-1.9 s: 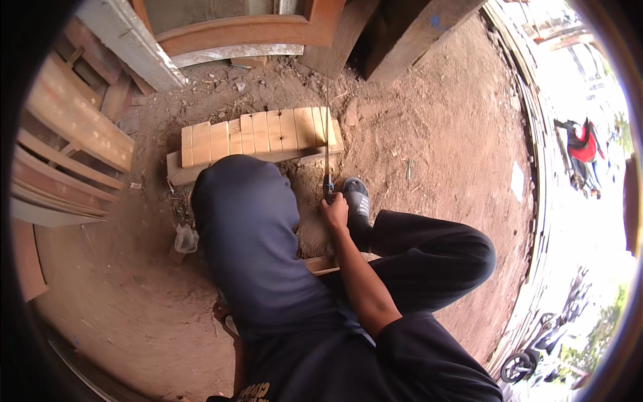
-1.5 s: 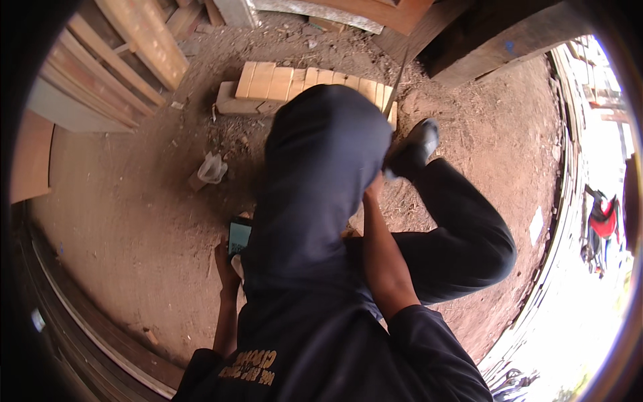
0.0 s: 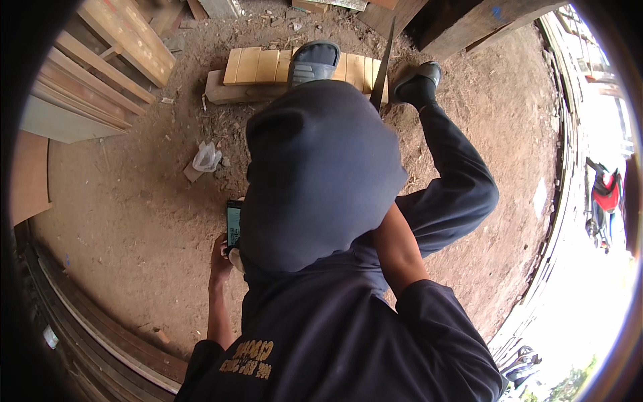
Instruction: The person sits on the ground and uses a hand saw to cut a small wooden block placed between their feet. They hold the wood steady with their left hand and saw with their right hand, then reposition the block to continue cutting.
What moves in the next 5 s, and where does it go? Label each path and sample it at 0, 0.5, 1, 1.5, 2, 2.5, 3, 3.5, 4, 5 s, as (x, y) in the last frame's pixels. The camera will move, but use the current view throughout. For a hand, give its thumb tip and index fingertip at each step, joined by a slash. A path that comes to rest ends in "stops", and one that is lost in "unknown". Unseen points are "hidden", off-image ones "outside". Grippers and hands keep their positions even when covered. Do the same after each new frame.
hand saw: (380, 85) (375, 81) (375, 75) (370, 90) (369, 82) (369, 109) (378, 103) (382, 90) stops
light wooden block with saw cuts: (301, 66) (301, 66) (301, 66) (301, 66) (301, 66) (301, 66) (301, 66) (300, 82) stops
left hand: (240, 254)/(227, 234) (237, 255)/(227, 234) (237, 256)/(227, 235) (227, 248)/(224, 235) (219, 239)/(222, 234) (205, 225)/(214, 228) (329, 67)/(326, 40) (338, 103)/(346, 55) (336, 102)/(345, 58) (340, 106)/(345, 58)
right hand: (361, 144)/(366, 146) (360, 147)/(366, 151) (362, 149)/(366, 151) (358, 147)/(363, 152) (358, 147)/(362, 151) (364, 138)/(365, 145) (365, 133)/(370, 139) (384, 120)/(384, 138) (378, 115)/(377, 129) (380, 119)/(376, 132)

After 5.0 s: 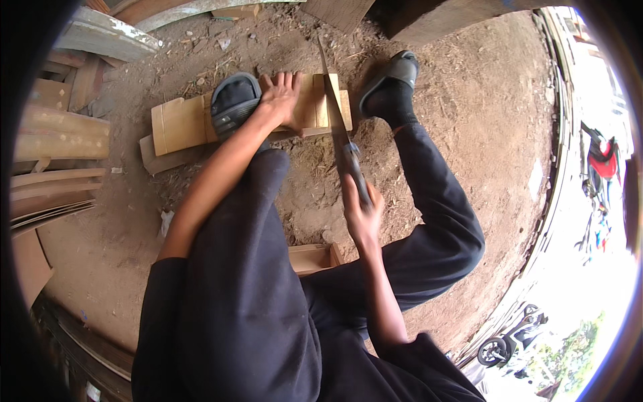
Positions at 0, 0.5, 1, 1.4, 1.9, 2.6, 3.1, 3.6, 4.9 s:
hand saw: (342, 131) (337, 119) (336, 132) (343, 143) (349, 169) (344, 161) (346, 158) (344, 131) (347, 143)
left hand: (300, 140)/(296, 73) (300, 136)/(300, 72) (302, 119)/(291, 73) (308, 121)/(295, 75) (305, 118)/(289, 74) (307, 119)/(291, 73) (306, 117)/(290, 71) (309, 119)/(290, 75) (307, 114)/(291, 72)
right hand: (345, 179)/(343, 191) (336, 166)/(338, 182) (338, 187)/(337, 200) (347, 200)/(346, 211) (349, 214)/(349, 227) (348, 212)/(348, 223) (334, 217)/(347, 223) (342, 183)/(342, 196) (347, 197)/(347, 206)

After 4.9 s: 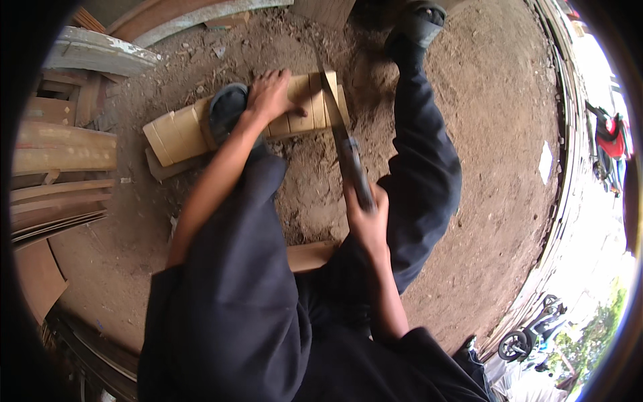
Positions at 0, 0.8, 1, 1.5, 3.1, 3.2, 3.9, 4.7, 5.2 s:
hand saw: (341, 133) (339, 144) (335, 132) (336, 123) (304, 128) (302, 128) (308, 126) (312, 154) (305, 120)
light wooden block with saw cuts: (243, 115) (240, 115) (239, 114) (243, 113) (213, 120) (210, 120) (219, 119) stops
left hand: (302, 110)/(283, 70) (302, 112)/(281, 76) (304, 114)/(283, 75) (303, 115)/(284, 75) (270, 107)/(257, 81) (274, 103)/(260, 80) (276, 109)/(258, 83) (276, 106)/(260, 81) (280, 110)/(262, 81)
right hand: (345, 187)/(346, 197) (347, 204)/(348, 210) (345, 192)/(346, 199) (340, 184)/(342, 193) (304, 173)/(307, 183) (307, 174)/(310, 185) (314, 177)/(318, 184) (320, 210)/(320, 212) (310, 177)/(314, 186)

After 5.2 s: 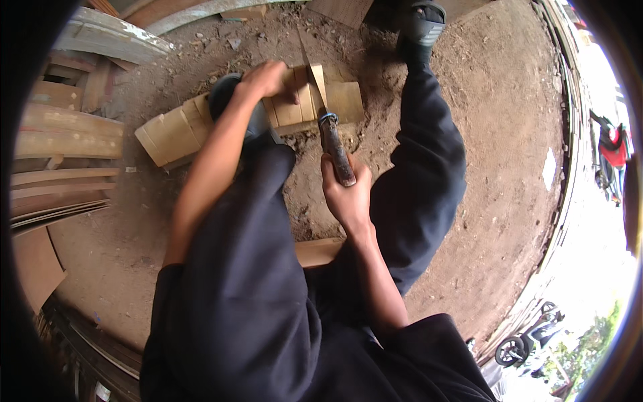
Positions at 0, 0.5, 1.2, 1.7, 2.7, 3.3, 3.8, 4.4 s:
hand saw: (325, 114) (326, 130) (323, 115) (327, 142) (325, 139) (328, 141) (337, 161) (324, 122)
right hand: (327, 171)/(330, 180) (330, 191)/(333, 201) (329, 171)/(332, 182) (338, 198)/(340, 208) (332, 196)/(333, 203) (335, 200)/(335, 203) (341, 214)/(341, 220) (332, 180)/(335, 191)

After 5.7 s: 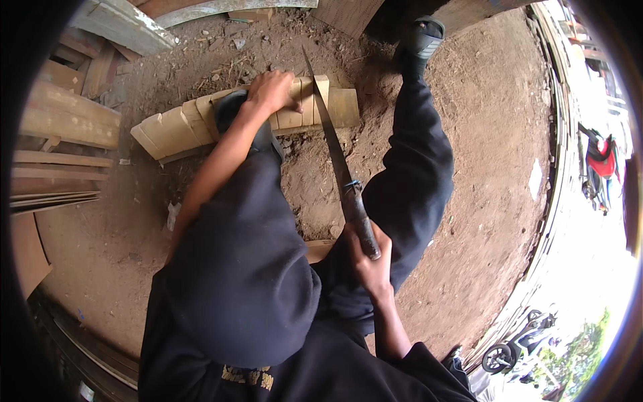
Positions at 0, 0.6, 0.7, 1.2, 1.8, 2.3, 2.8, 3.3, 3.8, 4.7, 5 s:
hand saw: (341, 166) (330, 132) (329, 125) (329, 151) (333, 167) (330, 165) (340, 188) (355, 157) (327, 109) (322, 105) (321, 147)
left hand: (298, 112)/(278, 85) (296, 104)/(281, 77) (298, 104)/(283, 77) (294, 104)/(278, 79) (294, 104)/(277, 77) (302, 71)/(285, 65) (298, 65)/(275, 85) (289, 102)/(282, 69) (298, 112)/(285, 65) (285, 120)/(292, 64) (281, 122)/(289, 66)
right hand: (345, 224)/(347, 233) (334, 194)/(335, 198) (330, 177)/(330, 183) (332, 198)/(333, 208) (342, 224)/(340, 227) (334, 218)/(335, 222) (346, 253)/(350, 257) (351, 210)/(355, 218) (327, 154)/(328, 160) (322, 141)/(323, 151) (323, 194)/(322, 196)

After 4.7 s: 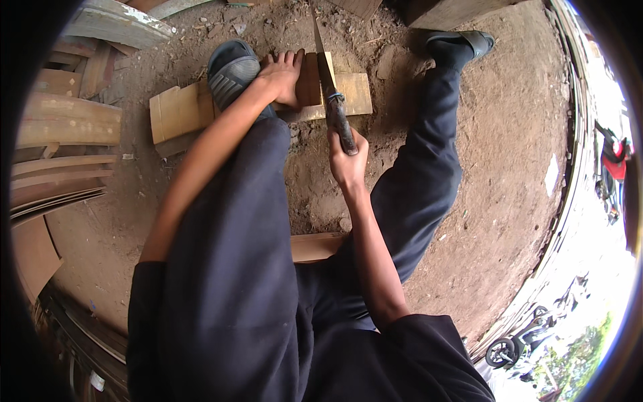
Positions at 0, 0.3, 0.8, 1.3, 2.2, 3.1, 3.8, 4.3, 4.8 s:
hand saw: (332, 92) (331, 137) (330, 109) (326, 99) (328, 123) (331, 153) (327, 98) (329, 128) (331, 140)
right hand: (332, 132)/(333, 141) (333, 188)/(331, 190) (327, 157)/(327, 161) (322, 147)/(323, 151) (323, 175)/(325, 176) (328, 211)/(329, 214) (322, 140)/(323, 149) (327, 181)/(327, 184) (328, 194)/(328, 194)

